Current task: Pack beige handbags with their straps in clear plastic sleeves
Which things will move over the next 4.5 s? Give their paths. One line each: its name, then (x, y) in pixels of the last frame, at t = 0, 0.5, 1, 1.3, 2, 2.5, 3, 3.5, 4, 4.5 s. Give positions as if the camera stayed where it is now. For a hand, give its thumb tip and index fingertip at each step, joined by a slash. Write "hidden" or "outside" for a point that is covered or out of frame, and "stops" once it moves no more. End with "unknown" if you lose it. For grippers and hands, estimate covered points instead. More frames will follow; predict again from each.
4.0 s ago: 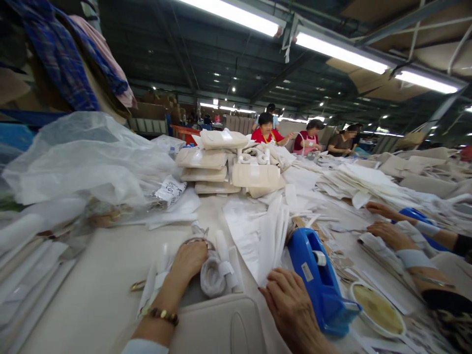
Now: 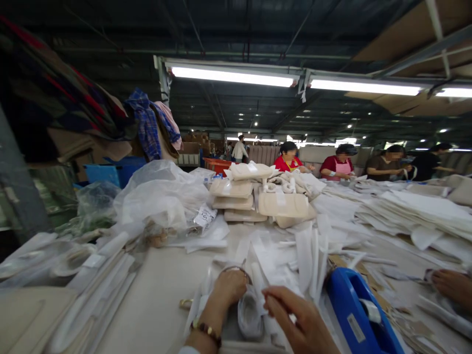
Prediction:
long translucent plastic sleeve: (262, 295) (259, 278) (261, 279) (251, 277) (243, 277) (234, 268) (233, 257) (233, 293) (236, 291) (218, 351)
left hand: (243, 281)/(243, 284) (240, 280)/(244, 280) (238, 276)/(244, 281) (240, 277)/(245, 285) (237, 268)/(242, 274) (225, 253)/(230, 272) (239, 270)/(237, 272) (241, 278)/(243, 276) (231, 268)/(235, 257) (232, 262)/(234, 260)
right hand: (267, 284)/(257, 284) (245, 263)/(242, 261) (248, 265)/(248, 272) (251, 275)/(244, 270) (241, 274)/(238, 276) (240, 265)/(238, 271) (244, 252)/(252, 239) (246, 305)/(228, 271) (242, 294)/(235, 287) outside

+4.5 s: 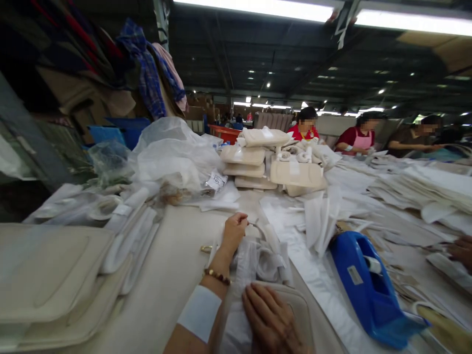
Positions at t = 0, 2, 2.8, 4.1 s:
long translucent plastic sleeve: (242, 280) hidden (248, 297) (249, 321)
left hand: (248, 219)/(250, 217) (269, 253)/(259, 248) (231, 318)/(250, 303) outside/(253, 313)

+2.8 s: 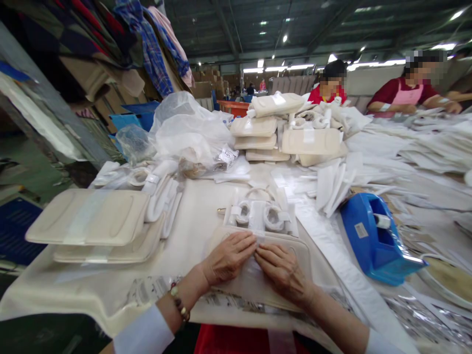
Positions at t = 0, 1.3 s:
long translucent plastic sleeve: (256, 241) (257, 257)
left hand: (243, 254)/(258, 246) (246, 290)/(260, 252)
right hand: (262, 264)/(251, 257) outside/(271, 337)

